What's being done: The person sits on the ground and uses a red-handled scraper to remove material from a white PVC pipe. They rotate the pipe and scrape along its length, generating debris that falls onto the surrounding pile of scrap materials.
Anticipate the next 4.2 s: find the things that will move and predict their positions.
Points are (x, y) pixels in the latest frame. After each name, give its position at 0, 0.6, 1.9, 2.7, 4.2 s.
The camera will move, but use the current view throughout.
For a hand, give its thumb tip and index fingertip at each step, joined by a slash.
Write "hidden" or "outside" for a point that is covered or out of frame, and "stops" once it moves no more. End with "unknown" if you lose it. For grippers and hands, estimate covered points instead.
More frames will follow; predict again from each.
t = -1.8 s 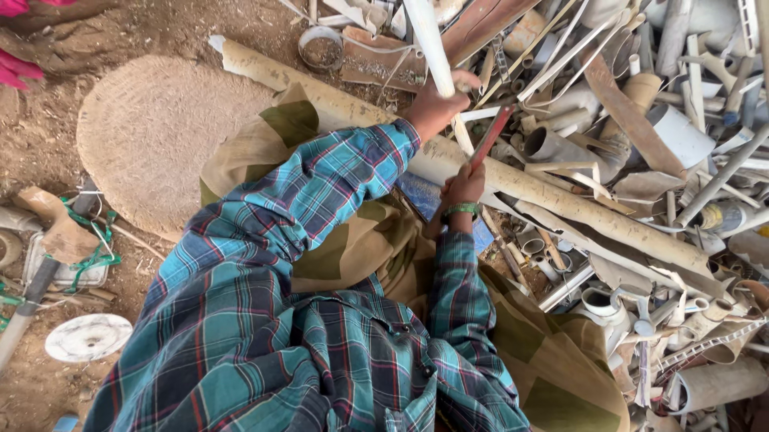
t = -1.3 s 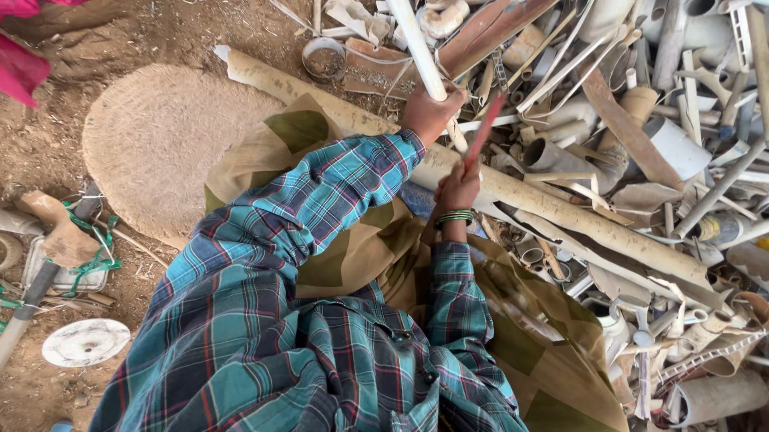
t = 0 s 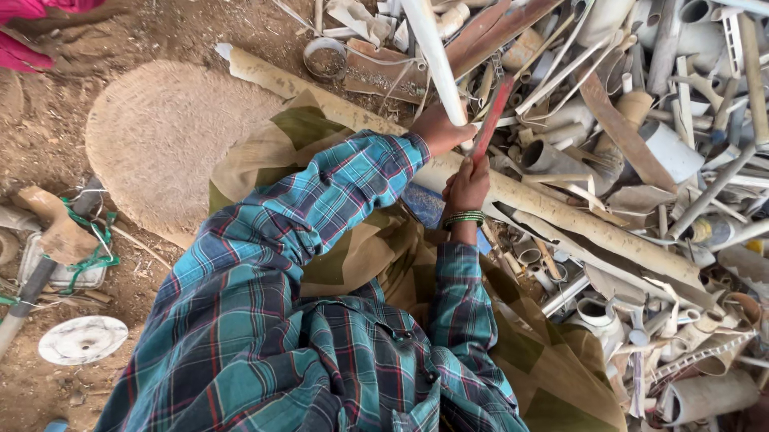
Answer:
white PVC pipe: (434, 54) (438, 56) (434, 44) (400, 87) (398, 108)
red scraper blade: (491, 120) (492, 139) (483, 149) (488, 146) (468, 150)
left hand: (472, 130)/(462, 125) (477, 135)/(465, 129) (476, 135)/(462, 134) (463, 157)/(460, 155) (449, 176)/(448, 163)
right hand: (468, 160)/(465, 165) (471, 167)/(469, 165) (465, 179)/(462, 182) (470, 179)/(463, 180) (452, 189)/(449, 190)

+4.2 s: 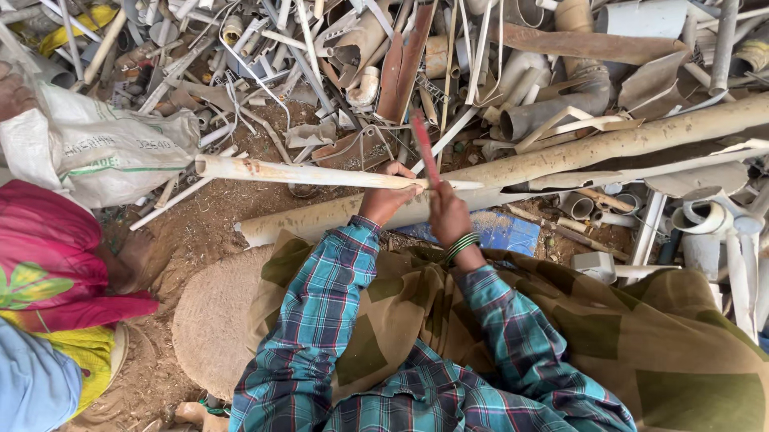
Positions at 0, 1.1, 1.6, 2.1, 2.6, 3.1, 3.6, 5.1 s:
white PVC pipe: (336, 178) (335, 175) (333, 178) (336, 177) (354, 168) (371, 178) (356, 184) (367, 207)
red scraper blade: (425, 151) (438, 163) (416, 159) (447, 171) (460, 148) (440, 146) (422, 155) (409, 164)
left hand: (419, 190)/(410, 182) (417, 186)/(408, 181) (407, 176)/(400, 179) (411, 174)/(402, 180) (428, 187)/(425, 182) (367, 166)/(365, 149) (379, 181)/(376, 169) (366, 180)/(379, 185)
right hand: (438, 192)/(439, 193) (442, 204)/(447, 195) (425, 199)/(430, 202) (450, 203)/(449, 201) (452, 191)/(457, 195) (440, 189)/(431, 195) (425, 203)/(428, 183) (409, 208)/(415, 185)

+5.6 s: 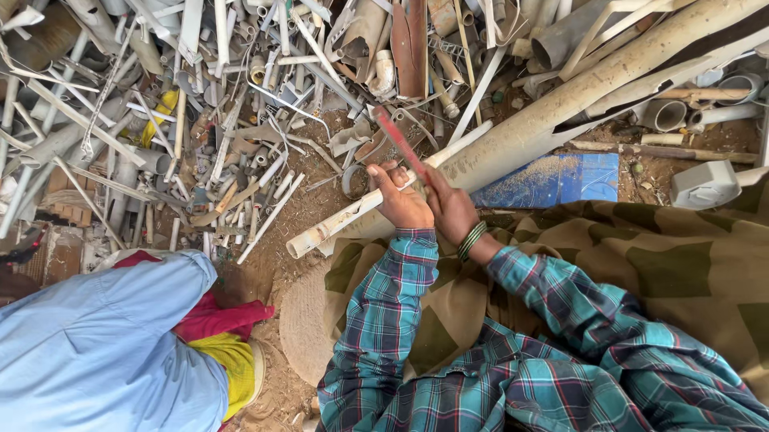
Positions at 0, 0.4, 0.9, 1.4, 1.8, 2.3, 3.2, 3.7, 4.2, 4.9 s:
white PVC pipe: (387, 192) (389, 183) (385, 185) (394, 181) (374, 190) stops
red scraper blade: (400, 143) (404, 129) (435, 129) (438, 124) (434, 125) (429, 126) (433, 124) (439, 127) (436, 125) (486, 127)
left hand: (371, 172)/(389, 170) (356, 176)/(380, 172) (349, 170)/(368, 172) (377, 163)/(389, 161) (360, 173)/(382, 171) (362, 167)/(380, 168) (362, 168)/(377, 170) (349, 168)/(361, 169) stops
right hand: (434, 189)/(433, 167) (432, 182)/(432, 155) (456, 166)/(454, 145) (456, 159)/(454, 133) (451, 160)/(449, 135) (453, 171)/(454, 146) (452, 171)/(456, 144) (456, 170)/(456, 145) (454, 169)/(455, 146) (482, 162)/(485, 142)

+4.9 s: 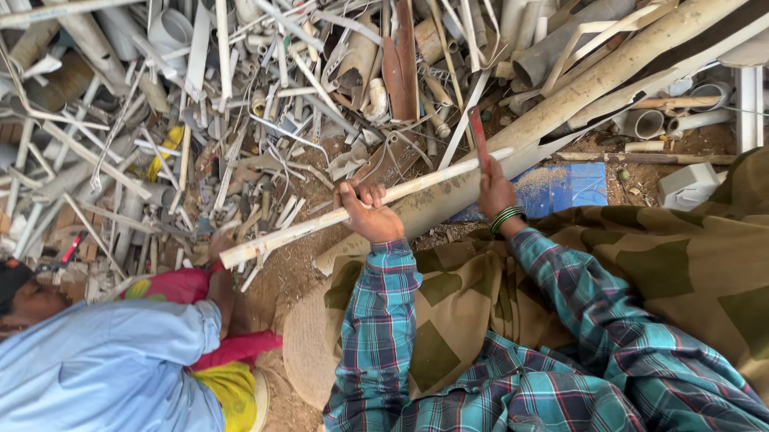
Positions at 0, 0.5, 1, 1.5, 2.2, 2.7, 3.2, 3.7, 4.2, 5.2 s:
red scraper blade: (479, 140) (462, 141) (427, 151) (391, 162) (413, 159) (425, 156) (422, 154) (408, 146) (411, 143) (424, 131)
right hand: (477, 175)/(479, 155) (469, 177)/(474, 157) (447, 191)/(447, 168) (422, 207)/(420, 183) (434, 199)/(433, 176) (445, 195)/(445, 173) (445, 196)/(444, 173) (429, 188)/(430, 161) (435, 185)/(435, 161) (445, 176)/(449, 151)

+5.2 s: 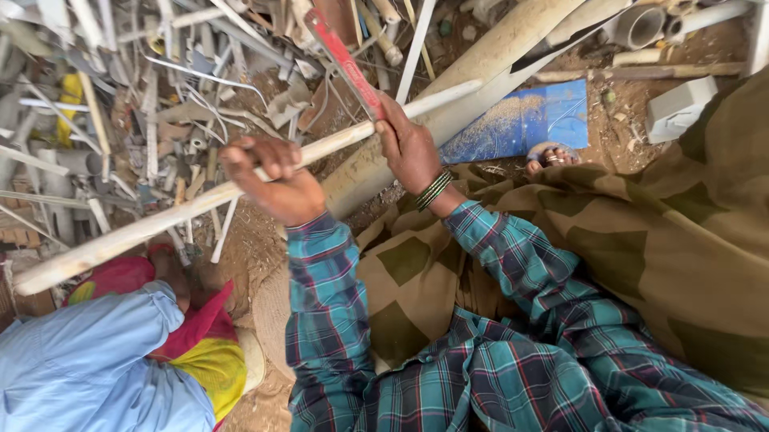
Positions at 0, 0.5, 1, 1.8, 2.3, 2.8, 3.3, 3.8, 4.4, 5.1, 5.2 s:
white PVC pipe: (258, 179) (244, 184) (282, 76) (295, 54) (202, 84) (269, 81) (244, 106) outside (309, 58) (279, 186) (285, 165)
red scraper blade: (345, 66) (322, 67) (411, 74) (413, 59) (365, 60) (395, 60) outside outside outside (609, 51) (624, 41)
left hand: (234, 159)/(253, 153) (210, 166)/(221, 152) (481, 171)/(487, 155) (529, 37)/outside (495, 178)/(483, 151) (481, 140)/(469, 120) (431, 101)/(422, 78) (487, 111)/(487, 112) (448, 67)/(433, 29) (328, 148)/(315, 140) (340, 131)/(328, 124)
right hand: (380, 123)/(382, 88) (365, 136)/(373, 94) (384, 108)/(409, 93) (355, 110)/(381, 61) (378, 148)/(388, 100) (410, 142)/(427, 110) (451, 99)/(470, 53) (546, 51)/(576, 31) (508, 79)/(540, 41) (618, 103)/(629, 62) (630, 98)/(650, 62)

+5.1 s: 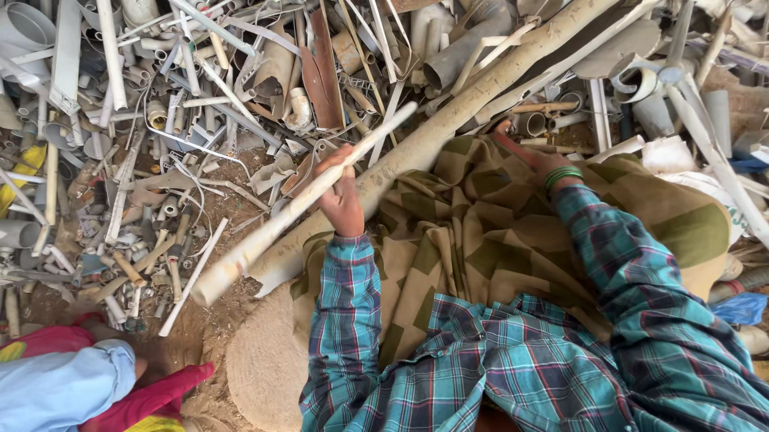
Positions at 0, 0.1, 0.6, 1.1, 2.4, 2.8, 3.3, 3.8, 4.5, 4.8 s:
white PVC pipe: (312, 194) (314, 185) (323, 195) (316, 200) (310, 215) (309, 212) (308, 216) (302, 222) (316, 217) (307, 217)
red scraper blade: (511, 145) (518, 141) (518, 141) (477, 121) (412, 158) (525, 112) (559, 96) (535, 80) (408, 148) (410, 147)
left hand: (351, 169)/(345, 161) (357, 163)/(351, 155) (365, 169)/(360, 164) (344, 162)/(347, 159) (346, 168)/(347, 161) (347, 168)/(348, 161) (346, 167)/(347, 160) (346, 167)/(348, 160) (332, 173)/(337, 168) (323, 176)/(328, 171)
right hand: (523, 175)/(523, 152) (530, 174)/(535, 154) (525, 174)/(534, 158) (487, 157)/(497, 136) (431, 192)/(432, 182) (516, 145)/(524, 130) (526, 123)/(545, 112) (530, 118)/(541, 101) (423, 184)/(426, 180) (423, 182)/(426, 178)

